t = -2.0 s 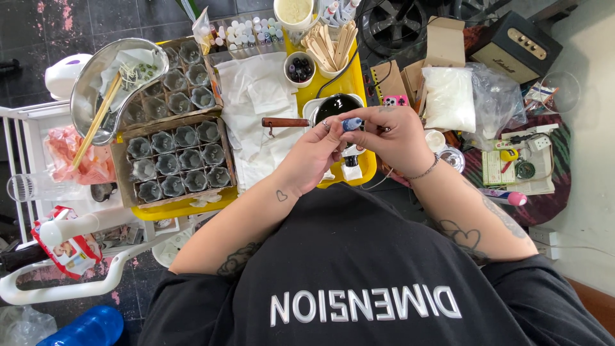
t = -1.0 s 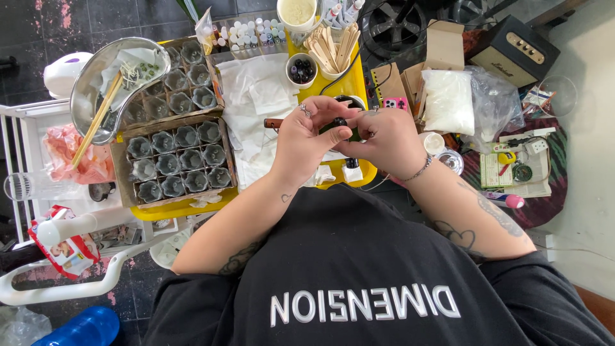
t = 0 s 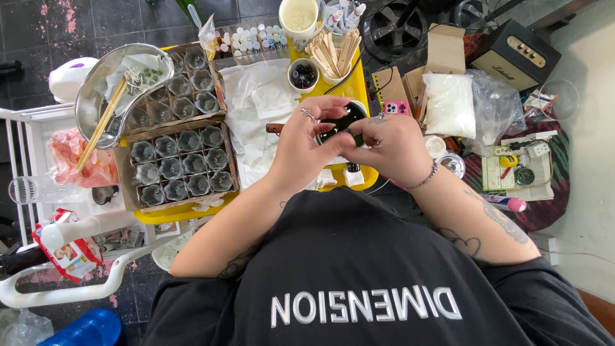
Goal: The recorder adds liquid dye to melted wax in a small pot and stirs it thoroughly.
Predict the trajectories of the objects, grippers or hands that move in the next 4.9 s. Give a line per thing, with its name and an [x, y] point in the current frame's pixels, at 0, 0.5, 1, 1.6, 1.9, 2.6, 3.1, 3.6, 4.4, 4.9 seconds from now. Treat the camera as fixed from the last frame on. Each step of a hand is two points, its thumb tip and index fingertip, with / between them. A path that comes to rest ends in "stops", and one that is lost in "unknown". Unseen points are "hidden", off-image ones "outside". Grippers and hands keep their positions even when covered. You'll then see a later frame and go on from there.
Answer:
small blue dye bottle: [354, 138] [357, 141] [350, 141] [354, 141] [348, 141] [311, 70] hidden hidden hidden hidden
thin metal stirring spoon: hidden hidden hidden hidden hidden hidden hidden [380, 131] [347, 133] [349, 127]
left hand: [350, 138]/[342, 103] [349, 140]/[351, 107] [345, 136]/[352, 107] [352, 145]/[352, 119] [345, 133]/[344, 114] [309, 70]/[314, 60] [313, 85]/[315, 73] [297, 118]/[289, 120] [302, 154]/[292, 145] [303, 157]/[296, 146]
right hand: [344, 153]/[353, 134] [345, 153]/[352, 137] [344, 155]/[357, 142] [344, 157]/[351, 140] [343, 157]/[349, 136] [349, 157]/[350, 133] [358, 156]/[375, 148] [384, 138]/[372, 131] [346, 140]/[340, 140] [348, 128]/[340, 129]

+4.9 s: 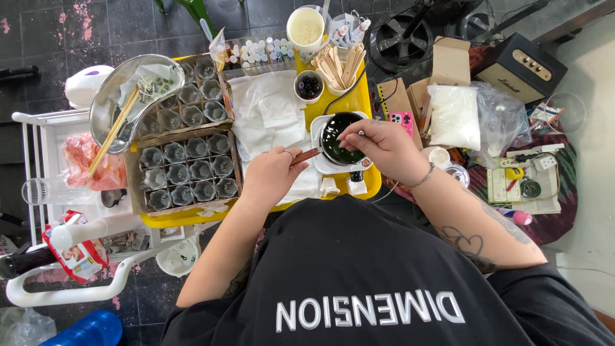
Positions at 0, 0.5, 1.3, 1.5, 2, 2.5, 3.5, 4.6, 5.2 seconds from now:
thin metal stirring spoon: [352, 137] [348, 136] [356, 128] [363, 125] [370, 131] [366, 139] [372, 122] [357, 130] [358, 130]
right hand: [350, 138]/[343, 138] [346, 136]/[338, 135] [356, 129]/[348, 128] [363, 126]/[357, 123] [369, 132]/[363, 129] [369, 139]/[362, 137] [376, 122]/[369, 123] [358, 131]/[352, 130] [357, 132]/[353, 129]

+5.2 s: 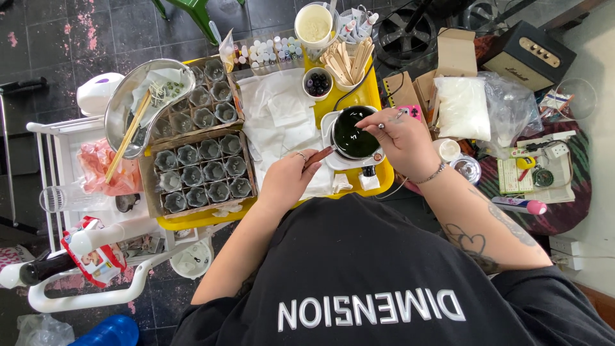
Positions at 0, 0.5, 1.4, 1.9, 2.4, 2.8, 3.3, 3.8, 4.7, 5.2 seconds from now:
thin metal stirring spoon: [369, 127] [362, 136] [369, 133] [380, 129] [388, 125] [388, 133] [389, 126] [382, 124] [386, 134] [384, 137]
right hand: [369, 129]/[364, 127] [363, 138]/[355, 133] [369, 134]/[360, 132] [386, 126]/[377, 125] [402, 125]/[392, 125] [399, 130]/[388, 130] [401, 124]/[392, 123] [396, 125]/[386, 124] [399, 133]/[390, 133] [396, 134]/[387, 136]

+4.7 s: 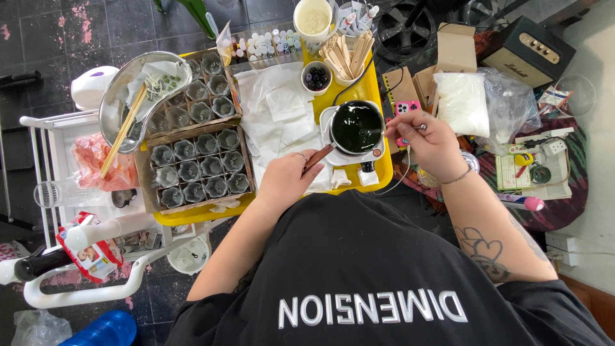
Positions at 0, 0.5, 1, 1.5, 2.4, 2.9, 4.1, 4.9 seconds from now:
thin metal stirring spoon: [386, 130] [384, 132] [383, 121] [388, 128] [388, 119] [366, 123] [359, 113] [359, 113]
left hand: [322, 165]/[318, 153] [322, 165]/[317, 154] [322, 165]/[318, 156] [321, 165]/[318, 154] [321, 168]/[311, 146] [367, 131]/[367, 122] [364, 118]/[359, 115] [358, 116]/[353, 114]
right hand: [399, 128]/[390, 129] [396, 130]/[387, 131] [394, 122]/[384, 124] [402, 121]/[393, 122] [397, 122]/[391, 111] [364, 133]/[361, 124] [363, 167]/[369, 171] [359, 169]/[372, 169]

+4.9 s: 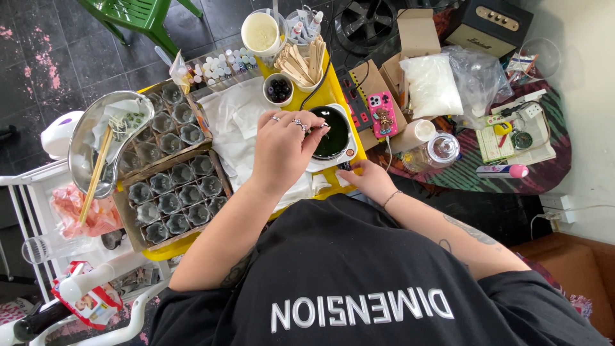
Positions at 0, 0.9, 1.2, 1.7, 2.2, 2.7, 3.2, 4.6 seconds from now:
small metal pot with wooden handle: [327, 134] [327, 134] [327, 134] [327, 134] [327, 134] [327, 134] [324, 141] [320, 150]
thin metal stirring spoon: [323, 126] [320, 130] [321, 131] [322, 134] [325, 134] [333, 119] [349, 124] [357, 153]
left hand: [323, 129]/[317, 127] [324, 132]/[318, 130] [324, 134]/[318, 131] [327, 137]/[320, 134] [334, 139]/[327, 136] [334, 134]/[322, 113] [304, 176]/[297, 170] [320, 192]/[319, 204]
right hand: [342, 173]/[355, 170] [336, 175]/[353, 170] [339, 173]/[350, 176] [339, 172]/[348, 175] [369, 160]/[375, 154] [339, 129]/[332, 123] [361, 119]/[356, 125] [375, 143]/[372, 151]

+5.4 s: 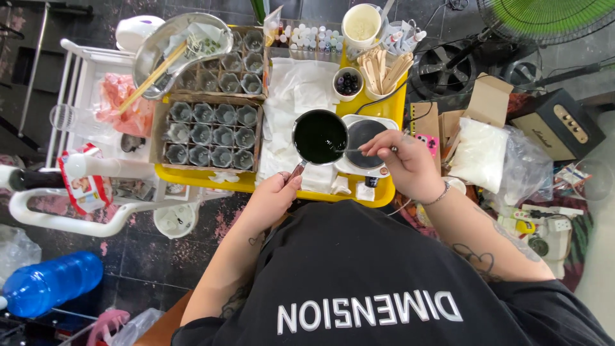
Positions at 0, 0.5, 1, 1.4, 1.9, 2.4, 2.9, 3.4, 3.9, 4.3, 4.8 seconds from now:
small metal pot with wooden handle: [320, 136] [282, 137] [268, 134] [266, 133] [266, 133] [263, 134] [263, 136] stops
thin metal stirring spoon: [357, 150] [314, 140] [282, 139] [268, 161] [278, 143] [282, 144] [270, 158] [257, 168] [267, 158] [263, 156] [257, 157]
left hand: [300, 180]/[299, 190] [254, 176]/[253, 187] [236, 168]/[234, 179] [232, 165]/[230, 176] [231, 166]/[229, 175] [228, 168]/[228, 176] [228, 168]/[229, 177] [228, 168]/[227, 177] stops
right hand: [378, 149]/[376, 155] [332, 148]/[327, 151] [295, 150]/[291, 151] [286, 169]/[282, 172] [293, 156]/[289, 159] [296, 158]/[289, 160] [288, 173]/[280, 173] [271, 182]/[268, 181] [277, 173]/[274, 171] [276, 169]/[272, 170] [273, 165]/[270, 165]

